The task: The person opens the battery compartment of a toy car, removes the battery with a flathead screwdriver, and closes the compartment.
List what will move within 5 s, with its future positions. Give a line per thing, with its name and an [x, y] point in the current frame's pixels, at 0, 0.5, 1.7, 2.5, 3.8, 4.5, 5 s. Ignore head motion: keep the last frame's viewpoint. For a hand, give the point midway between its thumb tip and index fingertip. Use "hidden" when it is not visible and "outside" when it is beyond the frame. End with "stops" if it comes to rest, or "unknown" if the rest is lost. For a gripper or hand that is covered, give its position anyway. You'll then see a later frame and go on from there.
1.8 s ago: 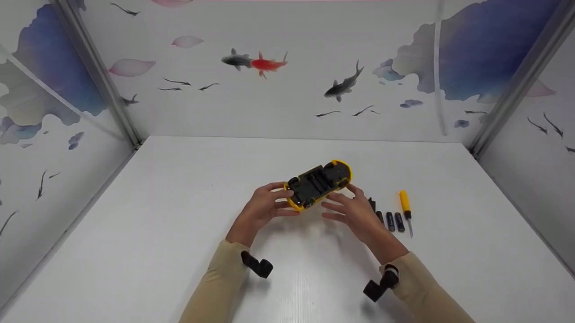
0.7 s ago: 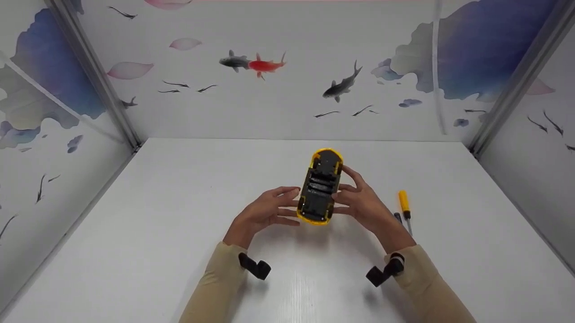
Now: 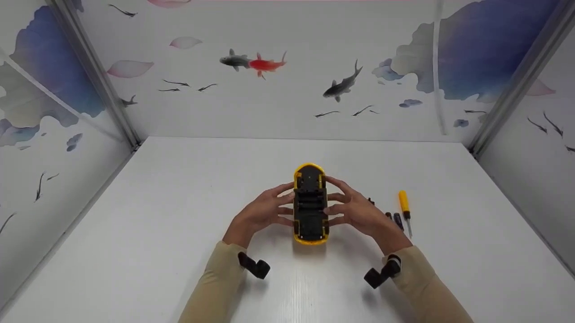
yellow toy car: [311, 205] [311, 207] [300, 214] stops
black battery cover: [370, 202] [370, 202] [370, 202] [361, 207] [339, 193] [318, 202] [306, 208]
left hand: [301, 189] [301, 194] [292, 201] stops
right hand: [328, 194] [328, 197] [362, 194] [368, 203] [352, 185] [330, 192] [318, 197]

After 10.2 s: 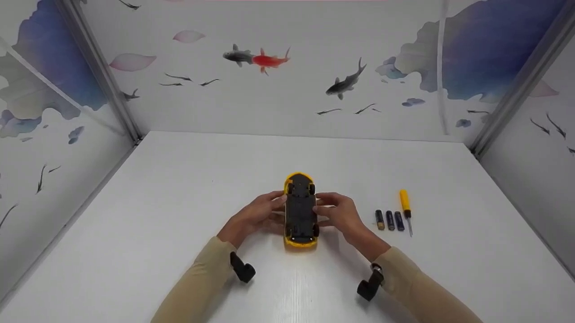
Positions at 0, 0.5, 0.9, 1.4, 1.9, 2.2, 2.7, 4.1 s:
yellow toy car: [300, 211] [301, 209] [301, 207] [301, 207] [298, 204] [298, 203] [298, 203] [289, 207]
left hand: [292, 195] [295, 201] [295, 199] [297, 199] [292, 195] [293, 200] [293, 199] [283, 203]
right hand: [318, 203] [319, 202] [313, 198] [307, 202] [307, 199] [310, 198] [315, 196] [308, 203]

